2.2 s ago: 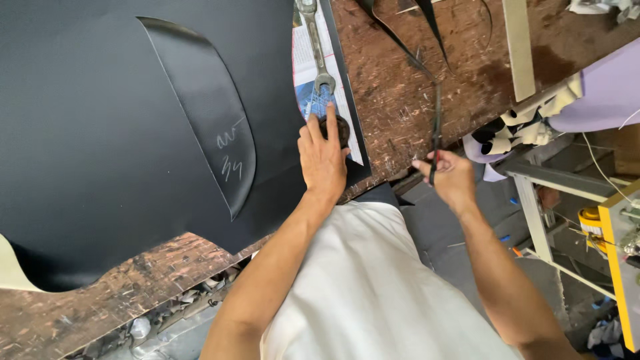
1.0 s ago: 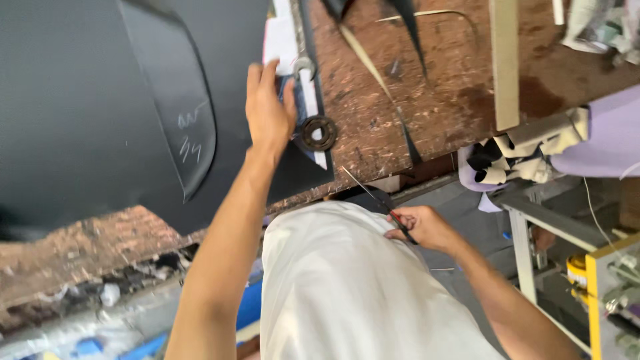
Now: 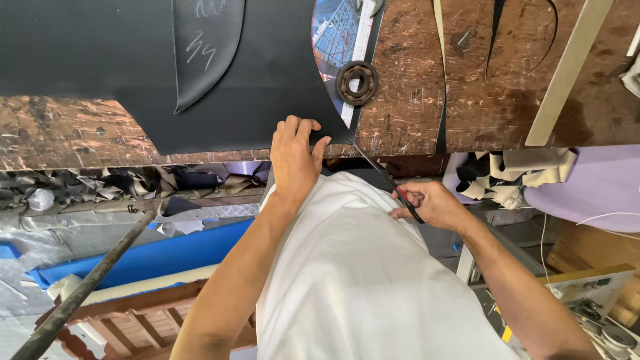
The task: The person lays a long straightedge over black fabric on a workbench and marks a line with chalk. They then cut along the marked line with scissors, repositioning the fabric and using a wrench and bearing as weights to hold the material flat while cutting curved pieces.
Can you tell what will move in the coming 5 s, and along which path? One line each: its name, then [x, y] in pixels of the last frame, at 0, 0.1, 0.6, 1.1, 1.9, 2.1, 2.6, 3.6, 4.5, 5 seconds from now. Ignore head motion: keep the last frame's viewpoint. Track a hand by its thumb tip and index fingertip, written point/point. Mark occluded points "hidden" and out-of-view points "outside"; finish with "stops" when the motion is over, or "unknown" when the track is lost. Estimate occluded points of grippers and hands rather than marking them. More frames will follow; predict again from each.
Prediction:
red and black handled scissors: [394, 186] [394, 186] [393, 185] [394, 184] [390, 183] [390, 183] [384, 180] [368, 167] [352, 148] [346, 144]
left hand: [328, 141]/[318, 128] [328, 141]/[317, 127] [328, 141]/[318, 128] [329, 143]/[318, 128] [329, 146]/[317, 128] [329, 147]/[317, 128] [329, 147]/[318, 128] [331, 146]/[318, 142] [332, 147]/[320, 144] [326, 143]/[313, 126]
right hand: [392, 218]/[395, 201] [391, 218]/[394, 201] [390, 217]/[395, 199] [389, 216]/[397, 200] [385, 214]/[393, 199] [385, 215]/[392, 198] [377, 212]/[387, 199] [359, 202]/[371, 189] [341, 188]/[356, 178] [334, 182]/[345, 173]

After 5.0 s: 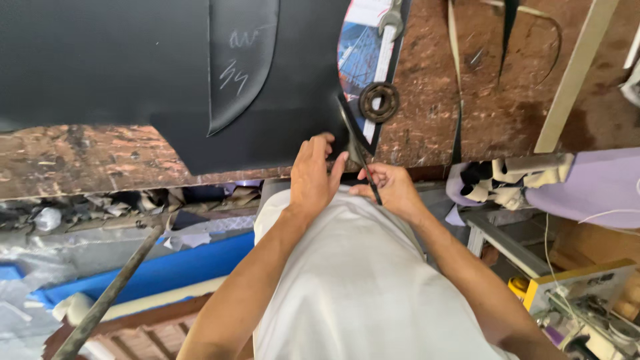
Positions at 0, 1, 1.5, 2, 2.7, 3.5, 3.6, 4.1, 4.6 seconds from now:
red and black handled scissors: [361, 155] [343, 145] [333, 132] [323, 123] [317, 85] [322, 51] [322, 47] [332, 23] outside
large black fabric sheet: [165, 68] [141, 28] outside outside outside outside outside outside outside
left hand: [344, 156]/[332, 140] [314, 157]/[309, 141] [300, 166]/[306, 145] [293, 174]/[304, 147] [286, 181]/[297, 140] [287, 185]/[297, 148] [288, 185]/[298, 147] [287, 179]/[301, 154] [286, 181]/[300, 155]
right hand: [351, 193]/[361, 183] [326, 182]/[332, 169] [310, 174]/[321, 168] [297, 159]/[308, 154] [282, 120]/[293, 126] [283, 78]/[293, 86] [284, 77]/[292, 85] [292, 53]/[298, 66] [298, 28]/[304, 43]

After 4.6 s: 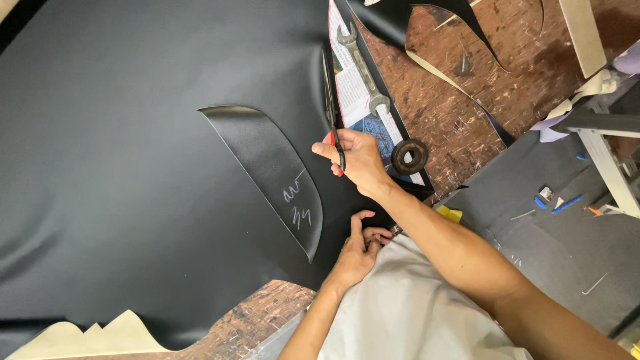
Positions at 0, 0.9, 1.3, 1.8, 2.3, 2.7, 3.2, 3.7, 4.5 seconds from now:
red and black handled scissors: [333, 118] [324, 86] [321, 70] [319, 54] [317, 42] [346, 43] [435, 26] [461, 18] [461, 18]
rusty ball bearing: [409, 157] [409, 157] [409, 157] [409, 157] [409, 157] [409, 157] [409, 157] [405, 159] [474, 67]
large black fabric sheet: [176, 176] [177, 172] [177, 171] [183, 177] [184, 179] [174, 176] [196, 210] stops
jagged black fabric offcut: [398, 14] [398, 14] [398, 14] [398, 14] [398, 14] [398, 14] outside outside outside
left hand: [376, 242]/[372, 215] [377, 240]/[373, 218] [378, 242]/[373, 218] [380, 241]/[376, 218] [378, 241]/[375, 218] [372, 238]/[371, 216] [369, 213]/[367, 200] [357, 150]/[343, 139] [397, 91]/[365, 69]
right hand: [315, 147]/[325, 149] [303, 111]/[311, 117] [299, 93]/[308, 103] [300, 73]/[307, 86] [298, 61]/[305, 75] [332, 72]/[337, 80] [423, 72]/[435, 37] [411, 174]/[390, 141] outside

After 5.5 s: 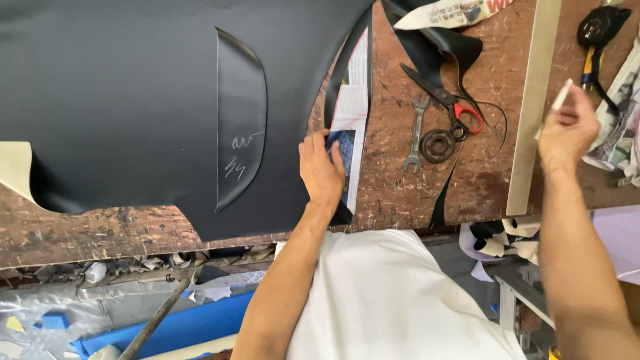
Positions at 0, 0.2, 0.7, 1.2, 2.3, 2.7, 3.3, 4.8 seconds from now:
curved newspaper pattern with blue photo: [349, 122] [333, 115] [283, 108] stops
white marking pencil: [555, 106] [482, 123] [368, 179] [344, 192] [363, 179] [407, 171] [447, 190] [387, 159]
curved black fabric piece marked 32: [334, 110] [334, 110] [334, 110] [334, 110] [334, 110] [334, 110] [346, 127] [369, 116]
thin black and beige fabric strip: [447, 185] [447, 185] [447, 185] [447, 185] [447, 185] [447, 185] [437, 207] [372, 170]
left hand: [335, 143]/[327, 131] [308, 132]/[306, 130] [327, 189]/[319, 158] [339, 197]/[319, 155] [342, 197]/[322, 150] [342, 196]/[322, 151] [356, 198]/[337, 154] [364, 195]/[362, 144]
right hand: [552, 110]/[565, 82] [484, 124]/[479, 106] [358, 171]/[354, 163] [343, 186]/[336, 174] [360, 170]/[354, 158] [399, 165]/[390, 152] [439, 200]/[432, 191] [371, 167]/[380, 169]

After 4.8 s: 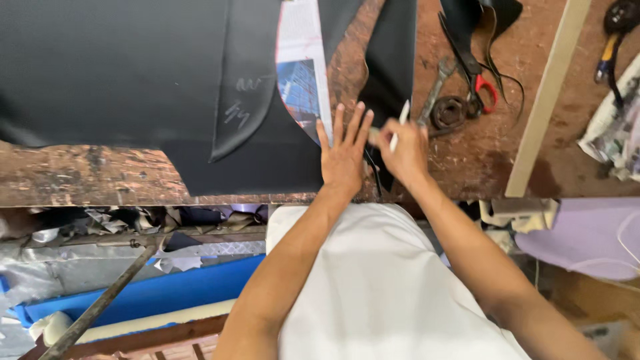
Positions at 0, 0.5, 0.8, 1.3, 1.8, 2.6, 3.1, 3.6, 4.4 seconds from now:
white marking pencil: [399, 126] [411, 133] [405, 143] [397, 138] [392, 111] [404, 120] [423, 193] [379, 160] [401, 149]
thin black and beige fabric strip: [376, 140] [378, 151] [373, 160] [371, 160] [373, 154] [377, 145] [412, 194] [409, 200] [409, 200]
left hand: [362, 167]/[370, 111] [371, 172]/[368, 112] [363, 171]/[367, 112] [367, 172]/[364, 111] [364, 170]/[360, 109] stops
right hand: [375, 138]/[384, 140] [388, 139]/[387, 131] [378, 152]/[385, 152] [372, 144]/[378, 148] [367, 125]/[375, 131] [373, 129]/[385, 134] [406, 197]/[403, 180] [373, 158]/[370, 143] [391, 150]/[387, 136]

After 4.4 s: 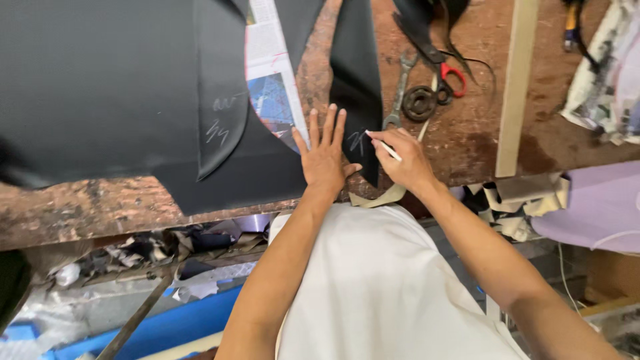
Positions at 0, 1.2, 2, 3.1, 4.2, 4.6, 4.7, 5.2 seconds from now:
curved newspaper pattern with blue photo: [269, 66] [269, 66] [269, 66] [279, 60] [407, 131] outside outside outside
white marking pencil: [384, 146] [372, 134] [371, 131] [403, 172] hidden hidden hidden outside
curved black fabric piece marked 32: [356, 82] [351, 90] [343, 82] stops
left hand: [358, 170]/[341, 110] [346, 191]/[329, 132] [345, 188]/[328, 130] [332, 151]/[309, 112] [406, 162]/[407, 140] [407, 145]/[410, 122] [386, 141]/[390, 120] [382, 153]/[384, 130]
right hand: [375, 148]/[369, 136] [365, 142]/[356, 134] [362, 136]/[355, 126] [395, 167]/[394, 155] [399, 135]/[395, 115] outside outside outside

